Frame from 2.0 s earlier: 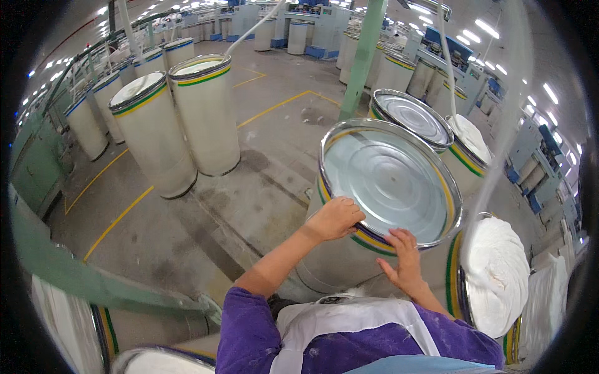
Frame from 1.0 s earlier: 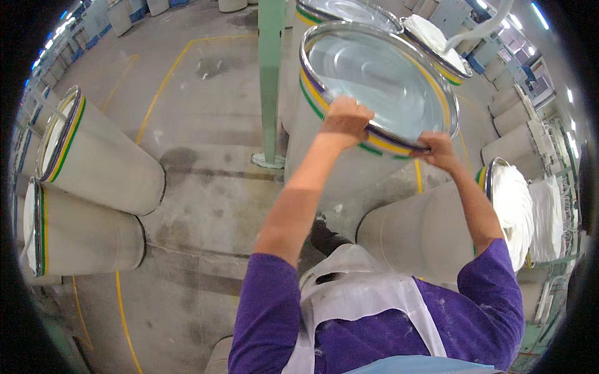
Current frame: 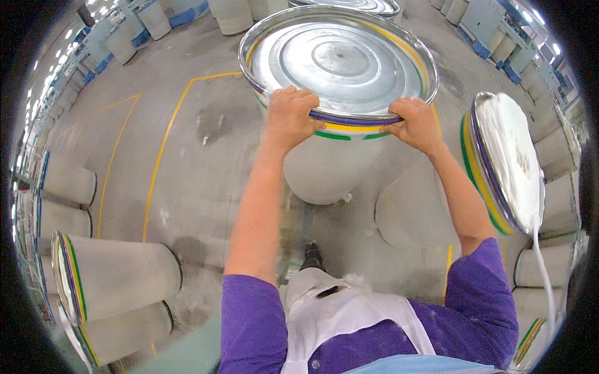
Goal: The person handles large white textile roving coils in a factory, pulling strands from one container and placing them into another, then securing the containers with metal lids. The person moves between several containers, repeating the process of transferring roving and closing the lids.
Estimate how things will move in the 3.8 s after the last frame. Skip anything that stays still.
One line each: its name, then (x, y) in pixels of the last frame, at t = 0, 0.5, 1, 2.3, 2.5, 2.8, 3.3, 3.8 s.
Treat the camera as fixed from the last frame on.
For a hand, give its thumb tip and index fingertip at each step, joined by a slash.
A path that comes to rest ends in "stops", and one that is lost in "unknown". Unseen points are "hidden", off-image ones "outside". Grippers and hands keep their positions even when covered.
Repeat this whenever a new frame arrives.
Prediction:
empty sliver can with metal top and striped rim: (335, 108) (331, 48) (334, 32) (380, 18) (389, 15) (405, 16) (433, 27) (447, 31)
empty sliver can with metal top and striped rim: (344, 6) hidden hidden outside outside outside (411, 3) (406, 14)
empty sliver can with metal top and striped rim: hidden hidden hidden outside outside outside outside (469, 47)
left hand: (320, 126)/(312, 110) (314, 45)/(309, 34) (314, 36)/(310, 27) (350, 15)/(351, 9) (364, 12)/(366, 6) (388, 14)/(388, 7) (424, 25)/(433, 19) (424, 15)/(431, 15)
right hand: (384, 130)/(395, 115) (363, 52)/(368, 42) (353, 45)/(358, 37) (376, 27)/(381, 23) (387, 24)/(392, 20) (410, 26)/(416, 23) (466, 46)/(466, 38) (448, 35)/(449, 31)

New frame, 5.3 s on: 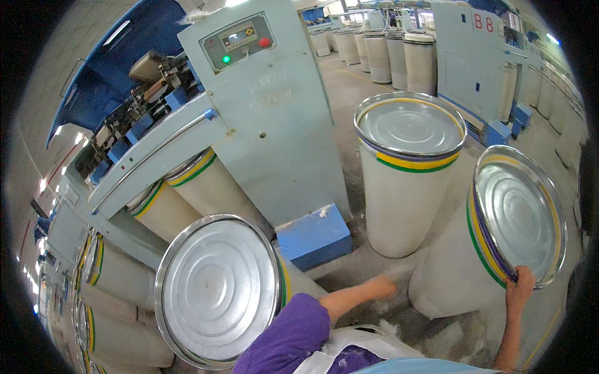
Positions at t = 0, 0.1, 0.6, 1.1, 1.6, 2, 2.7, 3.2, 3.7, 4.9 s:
empty sliver can with metal top and striped rim: (491, 238) (497, 231) (503, 217) (507, 203) hidden hidden hidden hidden hidden hidden
left hand: (384, 297)/(389, 292) (362, 302)/(366, 296) (328, 338)/(323, 337) outside outside outside unknown
right hand: (511, 282)/(519, 271) (511, 264)/(519, 252) (480, 192)/(483, 173) (375, 316)/(369, 310) (334, 343)/(334, 338) outside unknown

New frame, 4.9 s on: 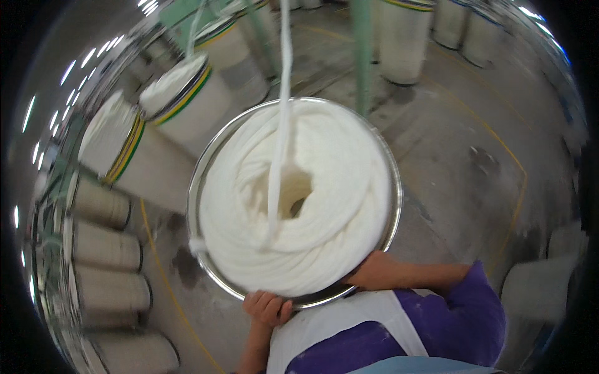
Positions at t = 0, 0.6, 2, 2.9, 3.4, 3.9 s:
striped can full of white roving: (295, 201) (313, 104) (285, 75) stops
striped can full of white roving: (192, 108) (192, 108) (191, 106) (215, 89) (243, 53) (270, 39)
left hand: (291, 296)/(279, 303) (296, 130)/(291, 117) (164, 142)/(158, 136) (168, 110)/(170, 107) (223, 59)/(223, 51) (215, 87)/(219, 85)
right hand: (350, 288)/(341, 272) (337, 114)/(340, 105) (169, 111)/(170, 108) (221, 59)/(224, 65) (221, 50)/(224, 52) (261, 24)/(269, 27)

